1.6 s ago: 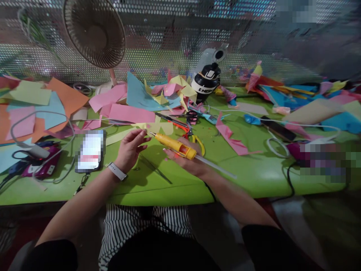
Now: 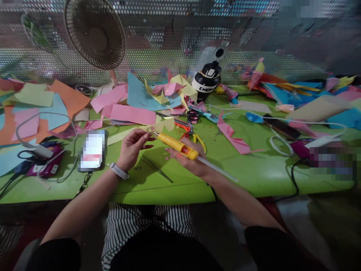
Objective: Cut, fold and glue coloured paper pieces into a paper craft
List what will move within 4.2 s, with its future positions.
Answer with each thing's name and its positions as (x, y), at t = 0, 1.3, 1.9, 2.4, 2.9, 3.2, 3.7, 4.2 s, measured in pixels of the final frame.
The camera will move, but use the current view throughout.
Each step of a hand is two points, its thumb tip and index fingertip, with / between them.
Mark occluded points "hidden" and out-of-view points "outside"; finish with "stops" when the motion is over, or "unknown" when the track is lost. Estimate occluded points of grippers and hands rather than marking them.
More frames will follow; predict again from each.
yellow hot glue gun: (179, 147) (192, 145) (212, 151) (230, 152) (226, 150) (225, 148) (235, 142) (237, 126)
folded yellow paper craft: (147, 129) (142, 126) (141, 124) stops
long pink paper scrap: (232, 136) (232, 136) (232, 136) (232, 136) (232, 136) (232, 136) (258, 131) (262, 131)
left hand: (151, 135)/(146, 135) (147, 132)/(141, 132) (146, 129)/(140, 130) (145, 128)/(139, 128) stops
right hand: (167, 152)/(175, 151) (186, 148)/(189, 146) (212, 152)/(208, 149) (220, 161)/(225, 151) (224, 156)/(220, 148) (222, 154)/(220, 146) (233, 149)/(232, 140) (227, 134)/(234, 128)

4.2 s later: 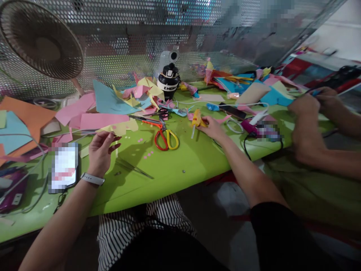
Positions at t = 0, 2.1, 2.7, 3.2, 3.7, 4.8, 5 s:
yellow hot glue gun: (197, 119) (190, 140) (190, 143) (216, 110) (197, 129) (197, 132) (197, 132)
long pink paper scrap: (213, 120) hidden (188, 120) stops

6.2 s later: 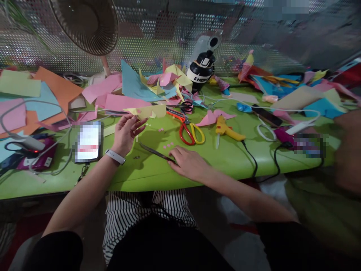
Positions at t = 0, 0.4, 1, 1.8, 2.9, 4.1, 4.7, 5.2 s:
yellow hot glue gun: (225, 129) (225, 129) (222, 125) (249, 109) (173, 129) stops
left hand: (138, 116)/(133, 118) (138, 116)/(133, 118) (138, 116)/(134, 116) (141, 117)/(135, 117) (144, 119)/(139, 120) stops
right hand: (169, 160)/(169, 158) (187, 135)/(190, 132) (224, 133)/(225, 126) (240, 113)/(243, 113) (160, 138)/(168, 139) (159, 137)/(163, 138) stops

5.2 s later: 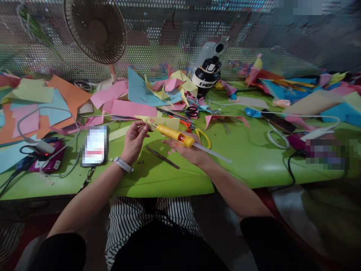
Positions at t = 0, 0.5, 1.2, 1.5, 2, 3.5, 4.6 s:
yellow hot glue gun: (176, 135) (201, 137) (225, 139) (222, 139) (226, 142) stops
folded yellow paper craft: (147, 120) (146, 120) (143, 116) (141, 115) (141, 116) (139, 115) (142, 117)
metal tweezers: (164, 157) (164, 157) (164, 157) (164, 157) (162, 156) (175, 155) (199, 156)
left hand: (150, 126)/(146, 125) (149, 126)/(146, 126) (146, 123)/(141, 123) (145, 121)/(140, 122) (143, 121)/(139, 122) (141, 120)/(137, 121) (147, 121)/(141, 122)

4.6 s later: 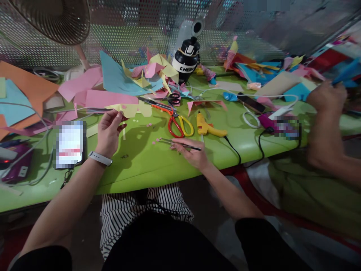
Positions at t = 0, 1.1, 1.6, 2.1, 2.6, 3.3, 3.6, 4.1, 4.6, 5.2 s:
folded yellow paper craft: (118, 108) (108, 103) (110, 104) (112, 105) (114, 107) (115, 107) (116, 107) (117, 108) (121, 112) (128, 115)
metal tweezers: (180, 145) (175, 126) (177, 146) (176, 147) (177, 143) (177, 144) (176, 147) (176, 145) (167, 130) (155, 129)
tiny pink paper cutout: hidden hidden hidden hidden (153, 143) (153, 143) (153, 143) (154, 141) (142, 120) (132, 119)
left hand: (124, 113)/(119, 115) (112, 108)/(108, 111) (115, 109)/(110, 112) (116, 110)/(112, 112) (118, 110)/(114, 113) (119, 111)/(115, 113) (120, 111)/(115, 114) (120, 112)/(115, 114) (126, 116)/(121, 119) (131, 120)/(126, 122)
right hand: (175, 147)/(171, 142) (167, 127)/(165, 128) (168, 147)/(164, 145) (168, 149)/(164, 147) (170, 146)/(165, 142) (171, 146)/(165, 142) (170, 149)/(164, 146) (169, 147)/(163, 138) (160, 131)/(152, 121) (149, 131)/(139, 122)

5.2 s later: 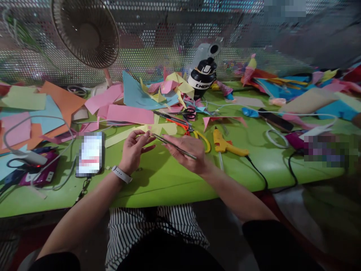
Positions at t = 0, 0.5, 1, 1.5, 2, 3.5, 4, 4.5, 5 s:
folded yellow paper craft: (147, 129) (145, 128) (145, 129) (145, 130) (149, 134) (149, 133) (151, 133) (154, 133) (154, 134)
metal tweezers: (175, 147) (180, 141) (180, 135) (183, 136) (188, 131) (186, 132) (190, 136) (186, 135) (187, 134)
tiny pink paper cutout: (151, 133) (149, 135) (149, 133) (151, 137) (155, 138) (155, 136) (156, 136) stops
left hand: (150, 134)/(144, 135) (148, 133)/(141, 133) (148, 134)/(142, 134) (148, 133)/(144, 135) (152, 137)/(149, 138) (153, 138)/(149, 138) (153, 139)/(149, 138) (159, 143)/(155, 137) (161, 145)/(157, 136)
right hand: (167, 147)/(158, 138) (172, 142)/(168, 133) (176, 132)/(173, 129) (178, 132)/(177, 129) (184, 127)/(185, 124) (181, 128)/(183, 127) (177, 132)/(173, 130) (170, 138)/(167, 132) (169, 137)/(166, 130)

